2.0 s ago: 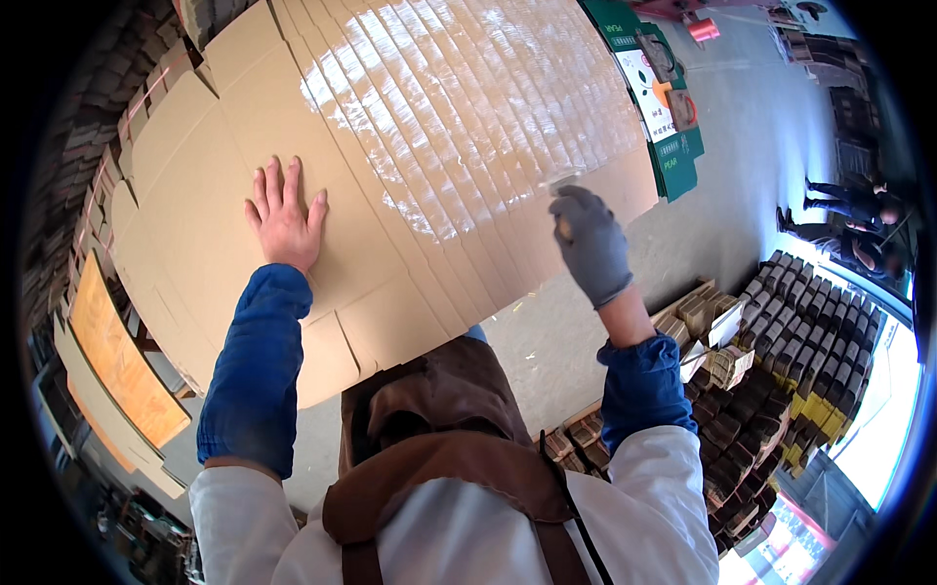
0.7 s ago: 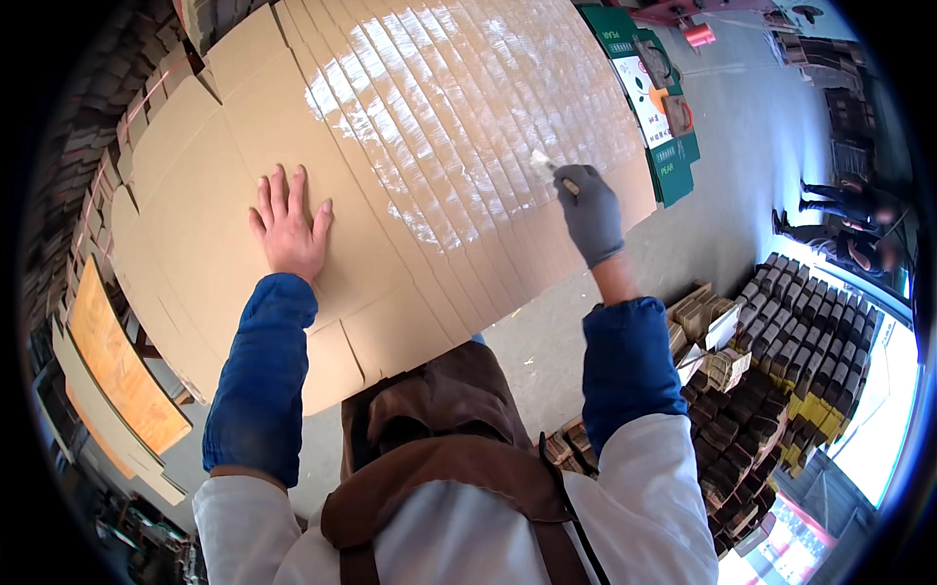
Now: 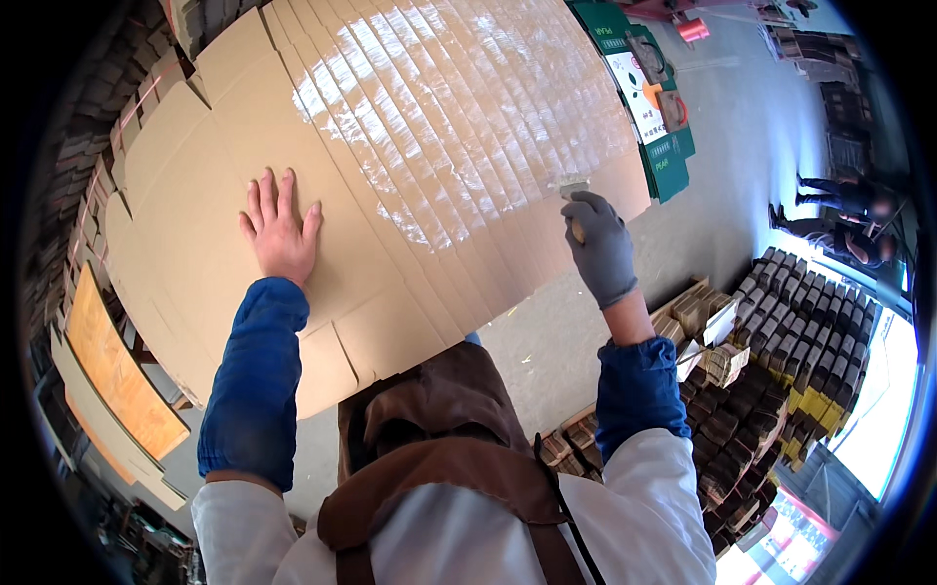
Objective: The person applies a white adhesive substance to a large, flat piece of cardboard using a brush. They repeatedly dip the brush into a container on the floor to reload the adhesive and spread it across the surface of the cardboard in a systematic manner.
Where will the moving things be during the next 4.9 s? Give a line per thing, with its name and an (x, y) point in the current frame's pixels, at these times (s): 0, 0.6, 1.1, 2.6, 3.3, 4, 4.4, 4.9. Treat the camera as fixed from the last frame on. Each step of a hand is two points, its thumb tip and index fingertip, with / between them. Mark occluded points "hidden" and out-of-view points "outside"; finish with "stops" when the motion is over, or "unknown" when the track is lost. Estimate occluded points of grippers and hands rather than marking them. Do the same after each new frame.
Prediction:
wooden-handled glue brush: (574, 197) (477, 160) (503, 148) (442, 13) outside outside outside outside
right hand: (565, 226)/(560, 212) (483, 187)/(478, 172) (494, 178)/(493, 165) (436, 30)/(431, 24) outside outside outside outside

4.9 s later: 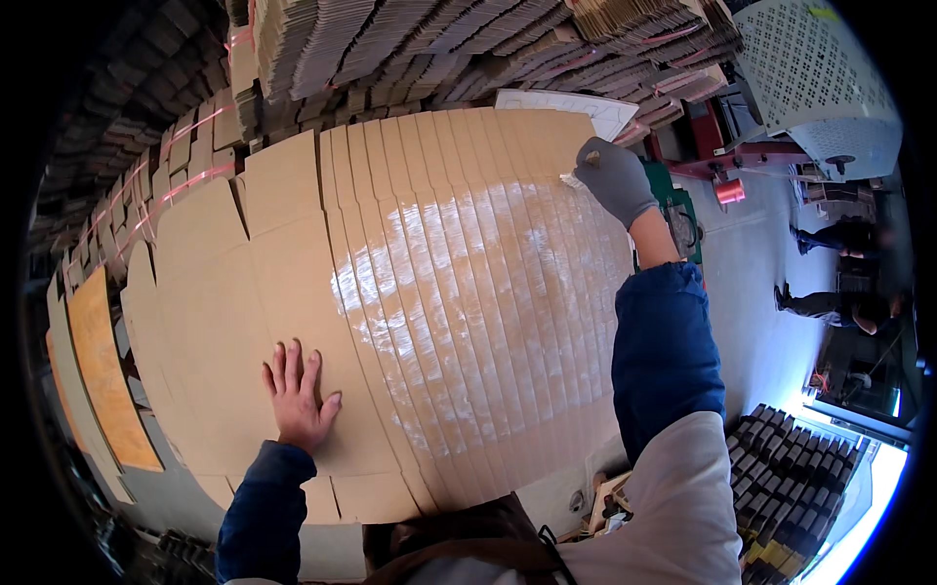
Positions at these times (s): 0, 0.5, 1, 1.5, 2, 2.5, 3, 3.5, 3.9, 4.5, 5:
wooden-handled glue brush: (580, 173) (571, 180) (466, 185) (468, 186) (385, 215) (381, 270) (344, 222) (349, 234) (350, 168) (355, 163) (369, 167)
left hand: (330, 395)/(313, 353) (332, 396)/(313, 353) (341, 394)/(321, 352) (347, 393)/(326, 350) (348, 390)/(328, 348) (353, 391)/(333, 348) (353, 388)/(332, 346) (354, 390)/(334, 348) (353, 389)/(328, 346) stops
right hand: (574, 165)/(577, 160) (563, 179)/(567, 173) (469, 185)/(474, 180) (464, 182)/(470, 179) (395, 207)/(403, 207) (384, 269)/(388, 266) (346, 216)/(352, 218) (351, 212)/(361, 214) (376, 138)/(366, 139) (320, 130)/(324, 135) (349, 156)/(328, 135)

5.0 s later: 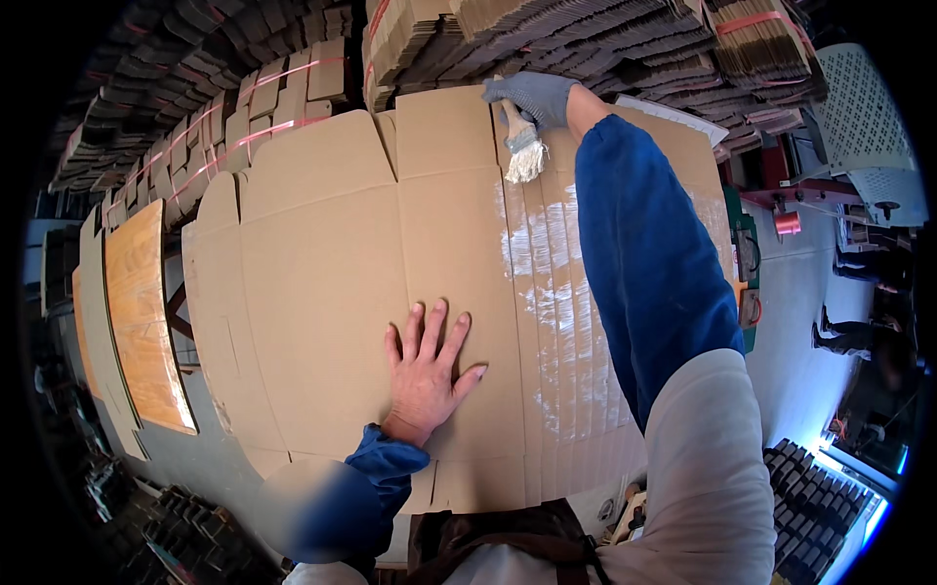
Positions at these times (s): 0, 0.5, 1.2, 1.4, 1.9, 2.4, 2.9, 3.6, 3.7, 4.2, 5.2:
wooden-handled glue brush: (521, 140) (518, 142) (561, 246) (560, 243) (607, 305) (588, 273) (612, 297) (634, 351) (591, 350) (763, 314) (643, 340)
left hand: (480, 370)/(463, 318) (479, 372)/(462, 321) (463, 340)/(452, 283) (465, 336)/(449, 275) (469, 352)/(450, 272) (466, 349)/(442, 268) (472, 350)/(449, 268) (469, 346)/(454, 265) (470, 348)/(456, 265) (457, 348)/(445, 265) (379, 219)/(336, 205)
right hand: (504, 124)/(478, 100) (492, 112)/(477, 99) (592, 230)/(586, 230) (567, 236)/(569, 234) (603, 302)/(609, 299) (592, 264)/(599, 257) (621, 303)/(623, 299) (620, 375)/(620, 367) (622, 362)/(620, 353) (762, 322)/(762, 316) (634, 343)/(638, 338)

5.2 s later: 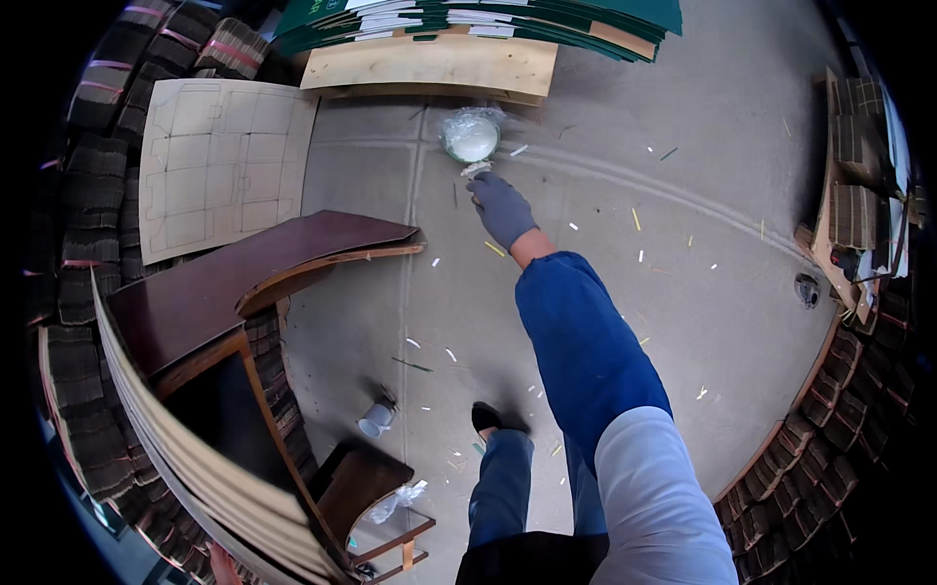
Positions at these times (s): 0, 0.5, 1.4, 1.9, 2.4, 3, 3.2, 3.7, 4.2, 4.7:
wooden-handled glue brush: (477, 175) (467, 154) (517, 154) (739, 372) (217, 575) (225, 557) (217, 563) (211, 553) (207, 547) (192, 531)
left hand: (206, 539)/(217, 532) (197, 535)/(209, 534) (205, 527)/(215, 521) (244, 527)/(232, 515) (249, 528)/(232, 518) (243, 534)/(227, 521) unknown
right hand: (475, 199)/(469, 187) (473, 160)/(467, 157) (563, 160)/(549, 158) (887, 357)/(871, 361) (194, 576)/(199, 570) (209, 555)/(212, 549) (205, 562)/(206, 556) (199, 551)/(200, 546) (194, 544)/(195, 540) (178, 528)/(180, 524)

